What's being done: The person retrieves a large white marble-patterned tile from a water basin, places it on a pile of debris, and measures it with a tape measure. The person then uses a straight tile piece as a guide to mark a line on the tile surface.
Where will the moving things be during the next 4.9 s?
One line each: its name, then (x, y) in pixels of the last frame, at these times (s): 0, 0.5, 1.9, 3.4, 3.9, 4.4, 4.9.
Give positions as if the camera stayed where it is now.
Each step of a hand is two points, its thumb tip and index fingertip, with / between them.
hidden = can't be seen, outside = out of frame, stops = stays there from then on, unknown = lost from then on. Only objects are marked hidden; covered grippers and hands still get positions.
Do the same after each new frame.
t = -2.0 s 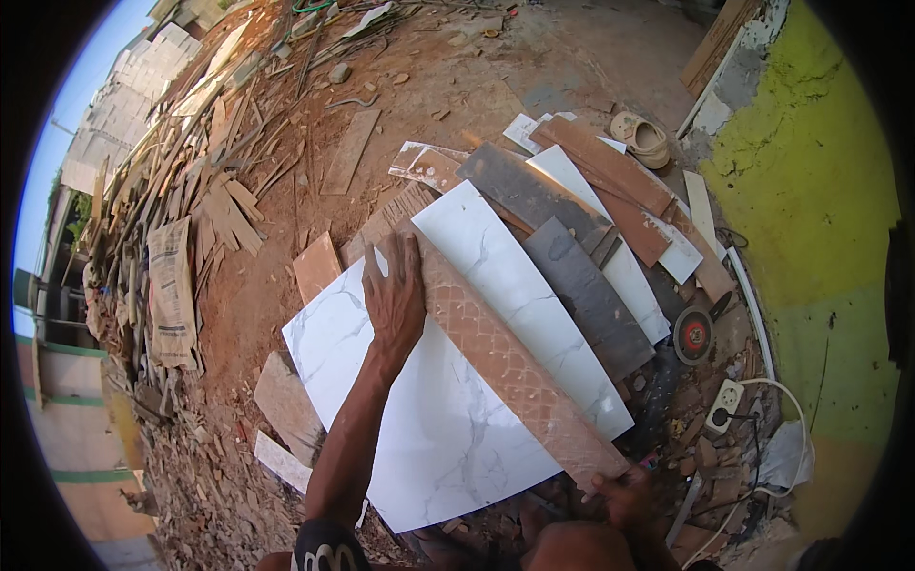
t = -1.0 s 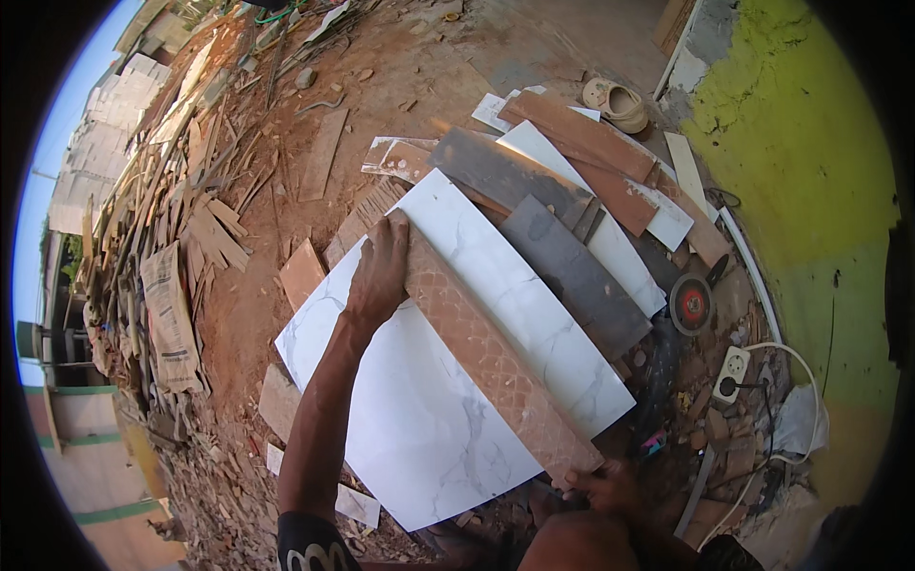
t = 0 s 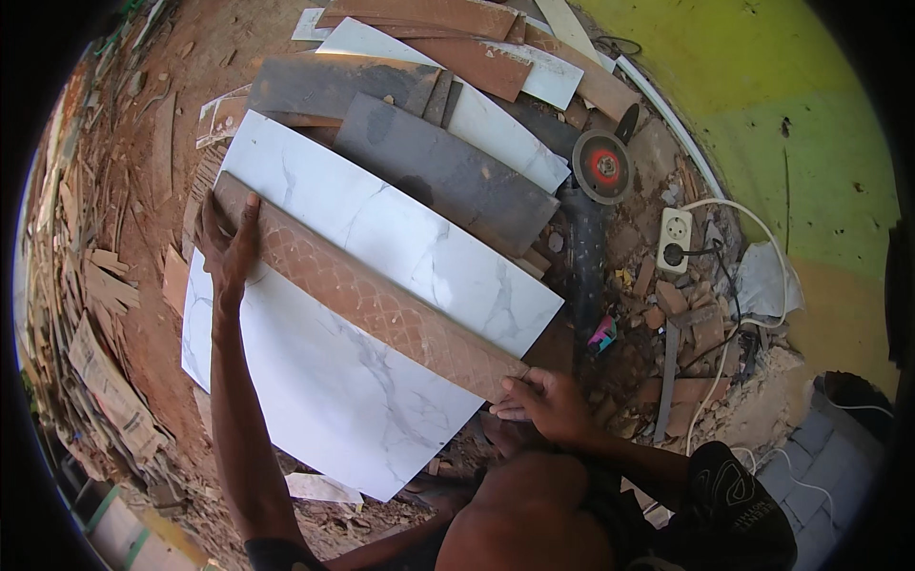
long brown tile strip: (357, 294) (357, 295) (343, 277) (342, 284) (337, 277) stops
left hand: (257, 199)/(207, 195) (246, 193)/(203, 193) (239, 192)/(211, 186) (231, 199)/(214, 190) (234, 194)/(213, 187) (233, 195)/(214, 185) (302, 237)/(222, 197)

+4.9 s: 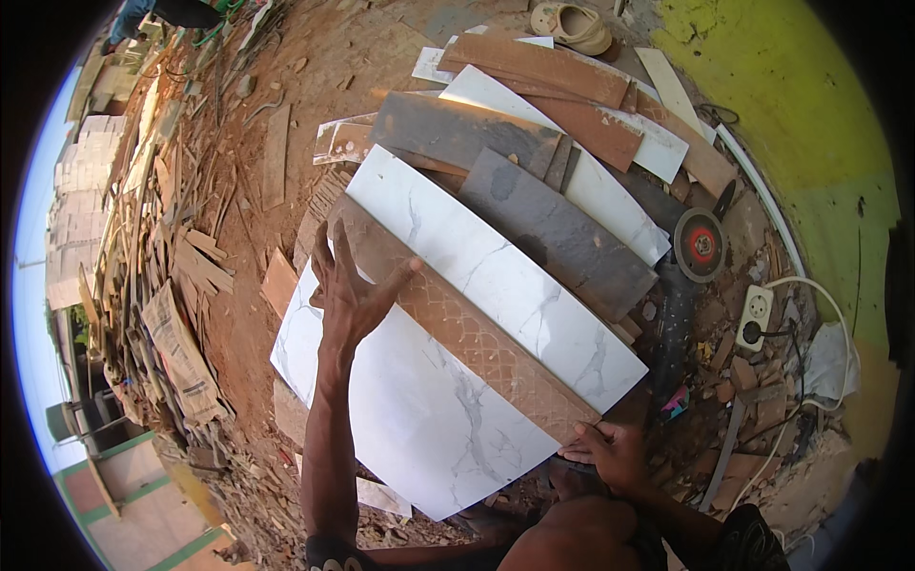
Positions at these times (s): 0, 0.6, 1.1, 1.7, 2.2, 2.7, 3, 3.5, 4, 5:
left hand: (414, 275)/(337, 223) (494, 374)/(406, 277) (495, 377)/(403, 275) (491, 377)/(441, 269) (476, 385)/(440, 275) stops
right hand: (579, 427)/(573, 440) (576, 430)/(570, 439) (573, 428)/(566, 437) (575, 425)/(565, 438) (599, 409)/(572, 432) (595, 410)/(571, 430) (594, 412)/(572, 430) (593, 412)/(570, 432) (595, 411)/(570, 432) (601, 409)/(578, 432)

